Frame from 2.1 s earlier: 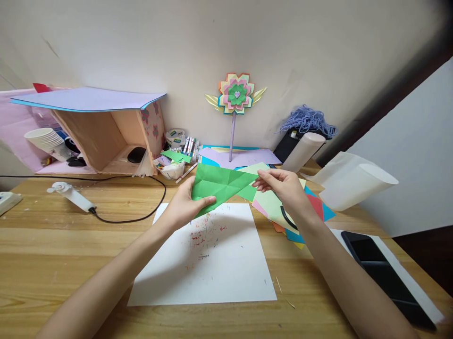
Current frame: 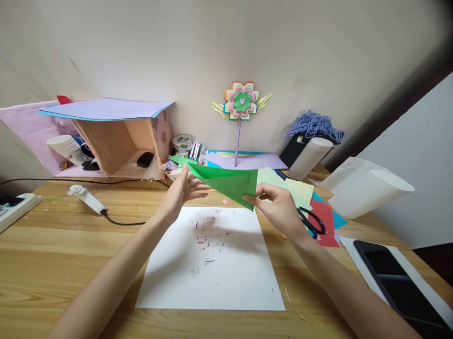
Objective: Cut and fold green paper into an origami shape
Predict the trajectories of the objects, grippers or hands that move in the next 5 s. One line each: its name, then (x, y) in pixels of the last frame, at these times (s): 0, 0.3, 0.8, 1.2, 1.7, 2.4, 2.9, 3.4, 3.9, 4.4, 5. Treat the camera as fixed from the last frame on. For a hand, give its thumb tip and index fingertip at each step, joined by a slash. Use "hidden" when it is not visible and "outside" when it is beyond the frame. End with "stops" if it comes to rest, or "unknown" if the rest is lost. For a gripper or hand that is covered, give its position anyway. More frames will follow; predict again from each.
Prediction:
creased green origami paper square: (228, 182) (224, 188) (231, 193) (230, 191) (231, 202) (245, 176) (233, 182) (233, 183) (231, 198) (230, 192) (228, 195)
left hand: (192, 164)/(209, 175) (211, 188)/(217, 182) (211, 181)/(200, 165) (216, 195)/(214, 179) (213, 194)/(211, 193) (220, 190)/(218, 184) (222, 194)/(223, 198) (219, 188)/(223, 192) (223, 191)/(231, 203) (215, 187)/(220, 191) (222, 193)/(230, 194)
right hand: (245, 195)/(254, 203) (242, 199)/(258, 206) (258, 184)/(261, 167) (250, 197)/(250, 182) (254, 191)/(257, 196) (250, 184)/(254, 191) (260, 179)/(263, 170) (252, 190)/(253, 190) (239, 214)/(229, 218) (238, 204)/(252, 181) (233, 207)/(236, 202)

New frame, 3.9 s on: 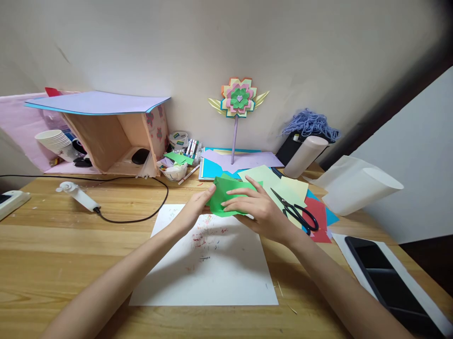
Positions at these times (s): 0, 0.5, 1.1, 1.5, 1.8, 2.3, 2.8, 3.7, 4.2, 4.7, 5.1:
creased green origami paper square: (226, 196) (225, 190) (224, 192) (223, 197) (236, 218) (233, 224) (239, 229) (244, 241) (243, 245) (239, 248) (242, 245)
left hand: (219, 188)/(226, 200) (211, 185)/(216, 188) (218, 191)/(226, 192) (232, 207)/(229, 199) (240, 221)/(238, 219) (240, 239)/(234, 217) (235, 223)/(233, 228) (239, 232)/(229, 243) (239, 229)/(234, 243) (240, 233)/(238, 232) (238, 230)/(235, 239)
right hand: (234, 212)/(224, 216) (234, 201)/(248, 179) (229, 205)/(232, 200) (229, 210)/(236, 191) (245, 216)/(248, 219) (240, 227)/(246, 227) (241, 229)/(239, 225) (245, 226)/(242, 223) (246, 224)/(242, 230) (246, 225)/(243, 220) (246, 225)/(242, 224)

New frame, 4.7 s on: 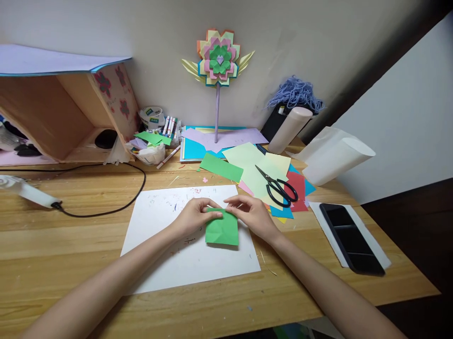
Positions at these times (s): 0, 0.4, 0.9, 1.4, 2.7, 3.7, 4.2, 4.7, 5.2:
creased green origami paper square: (222, 228) (225, 225) (225, 230) (223, 235) (223, 243) (278, 235) (294, 242) stops
left hand: (223, 213)/(221, 212) (221, 211)/(219, 219) (222, 211)/(217, 223) (223, 210)/(219, 223) (221, 222)/(221, 226) (271, 214)/(267, 219) (292, 221)/(282, 225) stops
right hand: (229, 205)/(226, 201) (229, 205)/(225, 204) (228, 209)/(225, 209) (228, 213)/(222, 213) (224, 221)/(226, 220) (334, 231)/(363, 225) (360, 232)/(378, 229) (360, 247)/(381, 255) (355, 215)/(341, 203)

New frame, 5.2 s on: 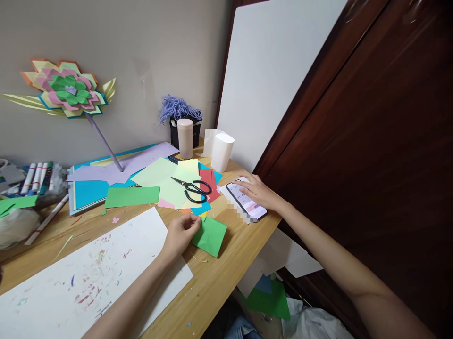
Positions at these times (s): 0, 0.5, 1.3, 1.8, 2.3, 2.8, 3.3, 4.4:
right hand: (241, 188)/(234, 183) (256, 187)/(245, 188) (256, 192)/(241, 191) (270, 199)/(261, 210) (273, 196)/(263, 204) (271, 199)/(263, 205) (268, 197)/(260, 204) (262, 188)/(256, 196)

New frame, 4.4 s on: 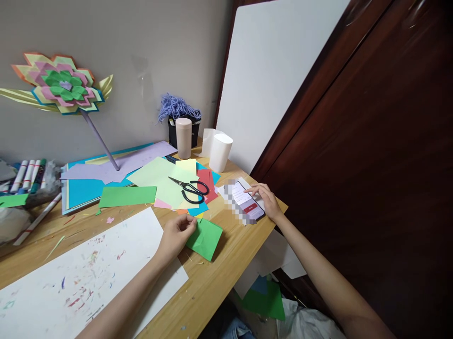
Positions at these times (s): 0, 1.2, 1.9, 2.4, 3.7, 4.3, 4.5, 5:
creased green origami paper square: (205, 239) (205, 240) (204, 239) (161, 254) (141, 255) (137, 240) (142, 237) (137, 237)
left hand: (197, 221)/(196, 227) (197, 223)/(197, 227) (195, 221)/(194, 226) (152, 234)/(150, 240) (133, 239)/(134, 233) (117, 238)/(121, 226) (135, 249)/(134, 223) (110, 236)/(126, 233)
right hand: (259, 190)/(253, 198) (268, 189)/(261, 203) (270, 188)/(262, 200) (154, 229)/(156, 229) (138, 244)/(147, 247) (141, 231)/(146, 236) (144, 225)/(149, 229) (143, 230)/(147, 221)

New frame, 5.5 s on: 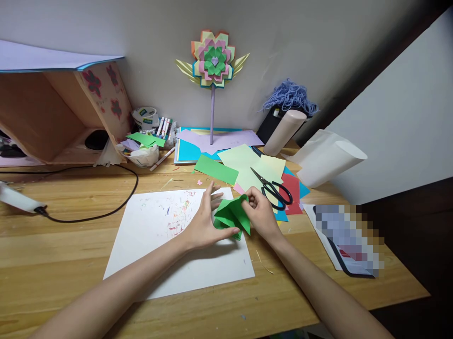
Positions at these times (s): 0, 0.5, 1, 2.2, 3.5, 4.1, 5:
creased green origami paper square: (233, 217) (228, 210) (223, 207) (229, 203) (236, 205) (232, 199) (279, 204)
left hand: (237, 231)/(216, 181) (210, 191)/(218, 192) (209, 190)/(216, 190) (227, 208)/(228, 188) (225, 205)/(235, 204) (221, 203)/(229, 195) (270, 210)/(277, 202)
right hand: (242, 199)/(249, 203) (246, 197)/(247, 198) (237, 208)/(231, 200) (233, 206)/(231, 192) (234, 207)/(231, 198) (242, 212)/(241, 206) (347, 222)/(331, 209)

